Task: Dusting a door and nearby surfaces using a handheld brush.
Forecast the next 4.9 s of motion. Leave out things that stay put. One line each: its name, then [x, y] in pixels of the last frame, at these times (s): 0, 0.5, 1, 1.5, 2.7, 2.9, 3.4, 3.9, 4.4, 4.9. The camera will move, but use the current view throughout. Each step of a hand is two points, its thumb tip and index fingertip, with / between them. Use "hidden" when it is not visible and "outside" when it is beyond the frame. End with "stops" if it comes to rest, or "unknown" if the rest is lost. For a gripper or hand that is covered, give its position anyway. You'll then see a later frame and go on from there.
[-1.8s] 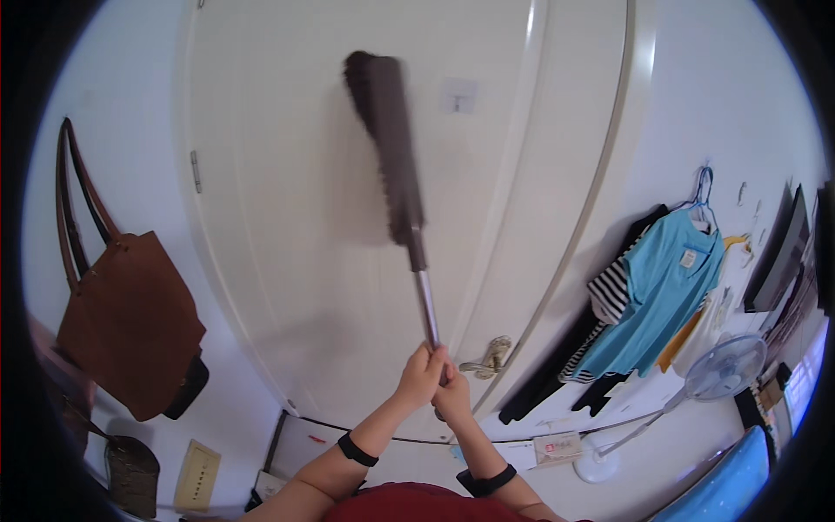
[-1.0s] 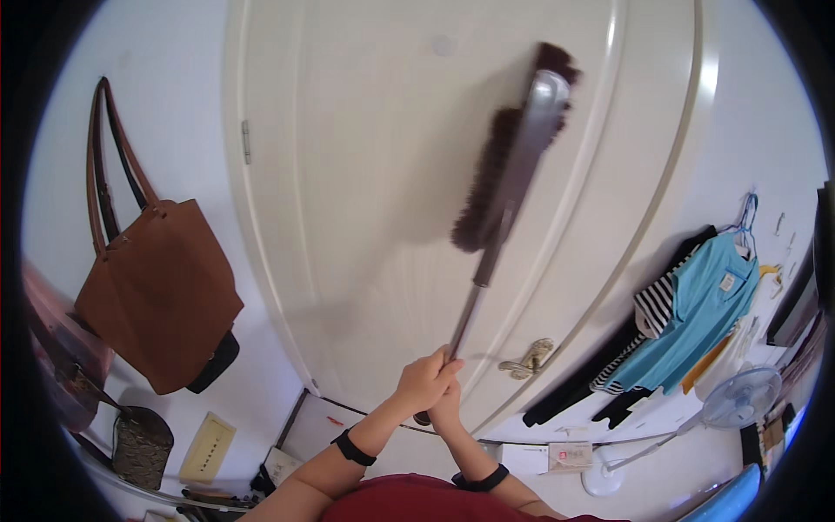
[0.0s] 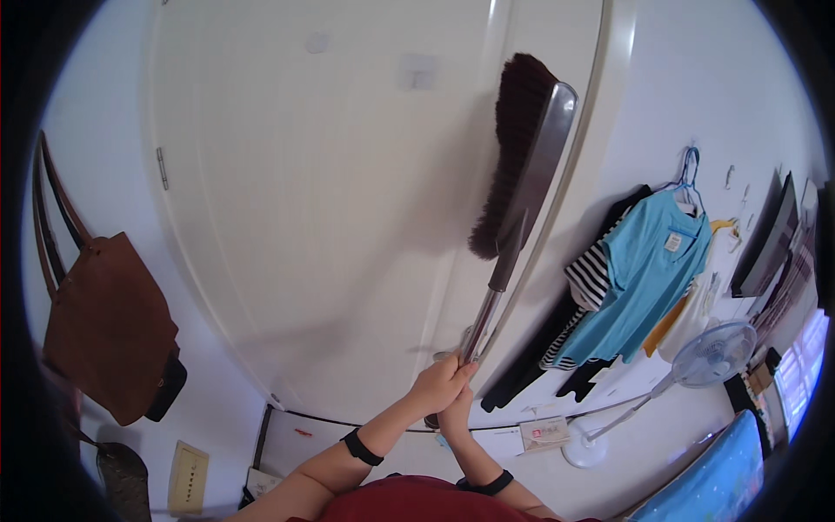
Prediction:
brown dusting brush with metal handle: [514, 226] [457, 219] [230, 235] [500, 214] [246, 250] [375, 207] [518, 240] [238, 253] [424, 208] [519, 244]
left hand: [471, 364]/[463, 367] [423, 363]/[411, 364] [294, 332]/[306, 346] [446, 347]/[435, 350] [308, 337]/[321, 350] [395, 346]/[393, 353] [462, 368]/[449, 361] [302, 347]/[312, 360] [423, 347]/[424, 359] [472, 371]/[462, 374]
right hand: [440, 376]/[443, 371] [390, 376]/[394, 373] [304, 368]/[316, 362] [408, 364]/[408, 357] [322, 378]/[331, 366] [371, 374]/[378, 368] [421, 380]/[423, 375] [312, 383]/[319, 371] [403, 377]/[410, 366] [447, 381]/[447, 374]

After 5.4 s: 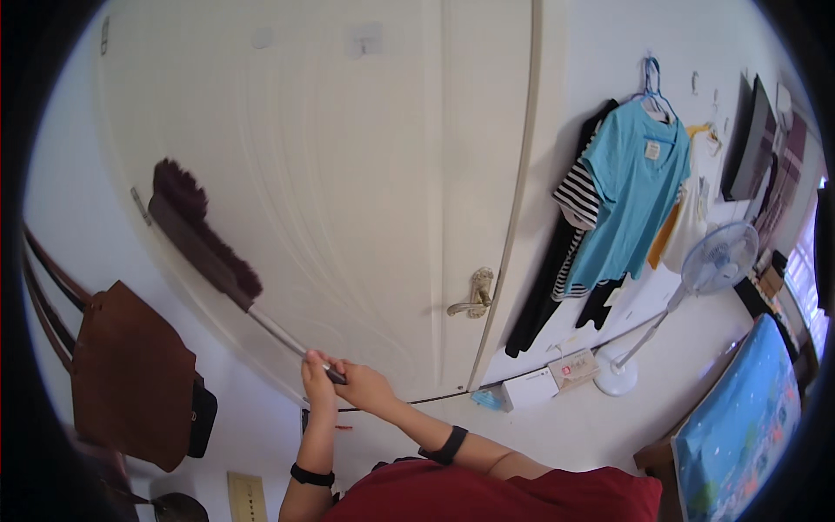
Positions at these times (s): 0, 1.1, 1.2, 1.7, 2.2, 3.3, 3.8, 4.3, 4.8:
brown dusting brush with metal handle: [227, 278] [414, 185] [352, 189] [232, 261] [497, 172] [257, 247] [488, 177] [286, 205] [269, 236]
left hand: [310, 349]/[325, 357] [429, 327]/[425, 338] [390, 333]/[389, 344] [317, 330]/[331, 338] [506, 300]/[501, 313] [334, 325]/[347, 336] [493, 310]/[488, 319] [351, 335]/[356, 346] [349, 321]/[361, 330]
right hand: [332, 382]/[339, 369] [405, 354]/[406, 340] [374, 362]/[375, 348] [336, 363]/[342, 352] [474, 331]/[479, 317] [351, 362]/[361, 353] [460, 339]/[465, 327] [343, 367]/[346, 351] [363, 359]/[371, 348]

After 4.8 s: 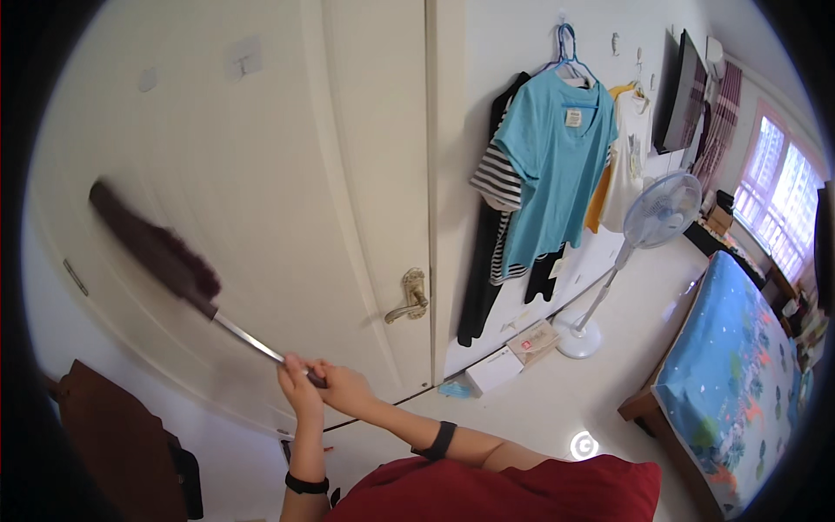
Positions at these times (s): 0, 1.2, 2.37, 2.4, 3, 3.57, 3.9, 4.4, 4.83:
brown dusting brush with metal handle: [190, 284] [158, 370] [272, 207] [244, 216] [204, 261] [398, 181] [210, 265] [205, 280] [440, 186]
left hand: [285, 355]/[300, 361] [237, 403]/[256, 410] [327, 349]/[320, 354] [314, 353]/[309, 360] [296, 350]/[304, 356] [408, 329]/[398, 330] [291, 380]/[298, 387] [291, 371]/[300, 377] [451, 324]/[441, 334]
right hand: [311, 388]/[316, 375] [269, 432]/[264, 412] [318, 379]/[322, 370] [309, 383]/[313, 375] [310, 383]/[310, 374] [386, 356]/[385, 351] [299, 411]/[301, 403] [308, 401]/[310, 395] [423, 353]/[424, 352]

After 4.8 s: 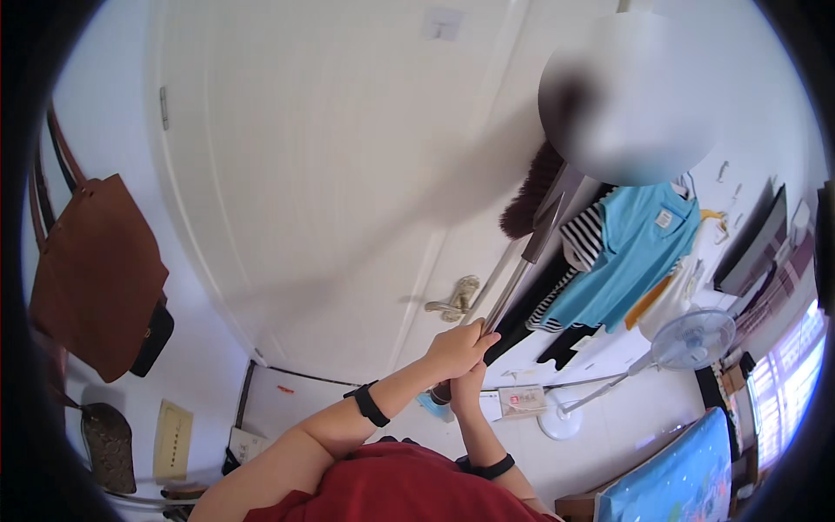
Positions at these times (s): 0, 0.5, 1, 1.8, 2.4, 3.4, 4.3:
brown dusting brush with metal handle: [544, 219] [365, 179] [245, 207] [470, 158] [252, 155] [250, 166] [497, 158]
left hand: [495, 335]/[478, 340] [362, 317]/[358, 329] [291, 297]/[300, 308] [411, 300]/[405, 295] [316, 275]/[308, 274] [323, 293]/[320, 290] [448, 305]/[434, 285]
right hand: [453, 349]/[454, 349] [340, 341]/[344, 335] [297, 339]/[303, 324] [398, 308]/[396, 301] [306, 307]/[310, 300] [314, 318]/[321, 315] [416, 310]/[416, 305]

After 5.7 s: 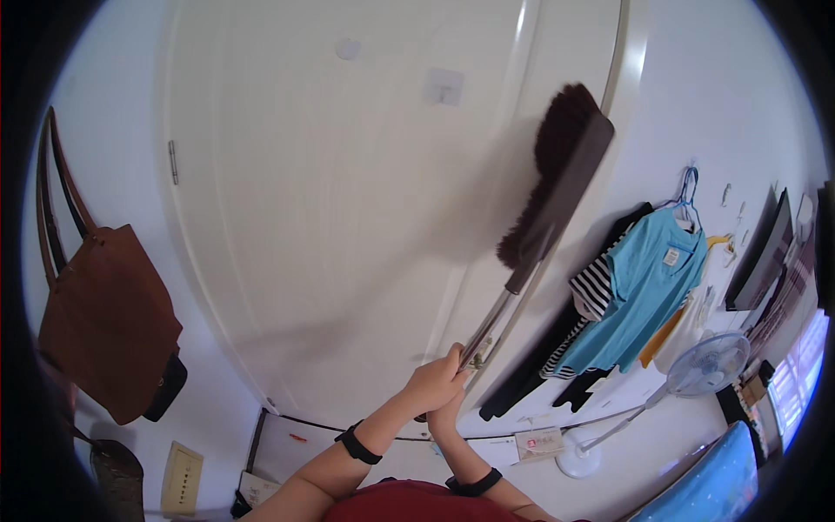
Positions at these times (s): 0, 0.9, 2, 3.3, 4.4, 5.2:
brown dusting brush with metal handle: [536, 241] [229, 252] [391, 217] [450, 197] [417, 178] [222, 274]
left hand: [467, 370]/[456, 351] [307, 352]/[302, 352] [381, 365]/[372, 359] [437, 347]/[433, 338] [455, 334]/[450, 335] [299, 345]/[304, 353]
right hand: [431, 373]/[434, 366] [307, 382]/[317, 373] [359, 380]/[359, 369] [415, 375]/[424, 356] [439, 381]/[448, 357] [309, 389]/[323, 375]

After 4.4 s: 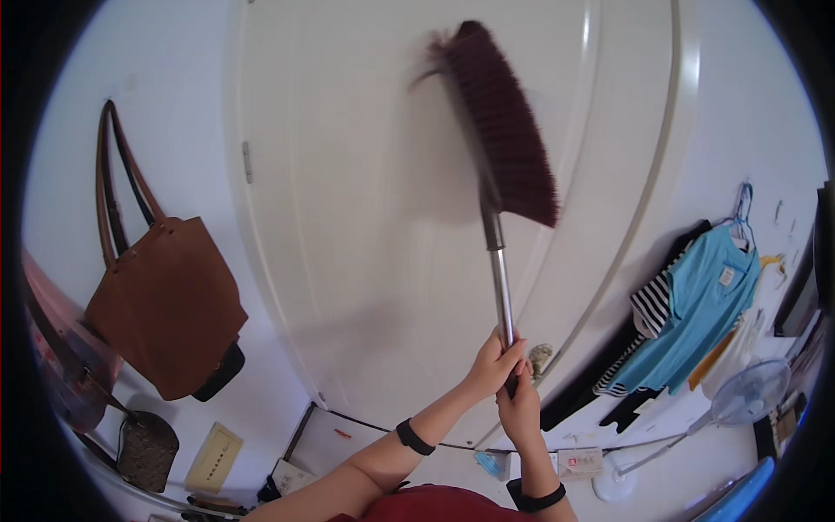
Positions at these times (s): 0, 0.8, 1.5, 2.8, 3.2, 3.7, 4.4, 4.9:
brown dusting brush with metal handle: [493, 189] [295, 268] [533, 223] [372, 234] [608, 242] [366, 231] [537, 196] [567, 228]
left hand: [520, 341]/[515, 341] [367, 342]/[370, 350] [529, 373]/[514, 368] [439, 353]/[429, 352] [557, 379]/[542, 365] [420, 353]/[415, 354] [507, 348]/[494, 343] [528, 358]/[523, 364]
right hand: [499, 386]/[510, 364] [370, 384]/[386, 372] [494, 396]/[497, 388] [429, 382]/[442, 372] [520, 388]/[522, 381] [402, 381]/[408, 384] [470, 364]/[477, 356] [488, 380]/[506, 361]

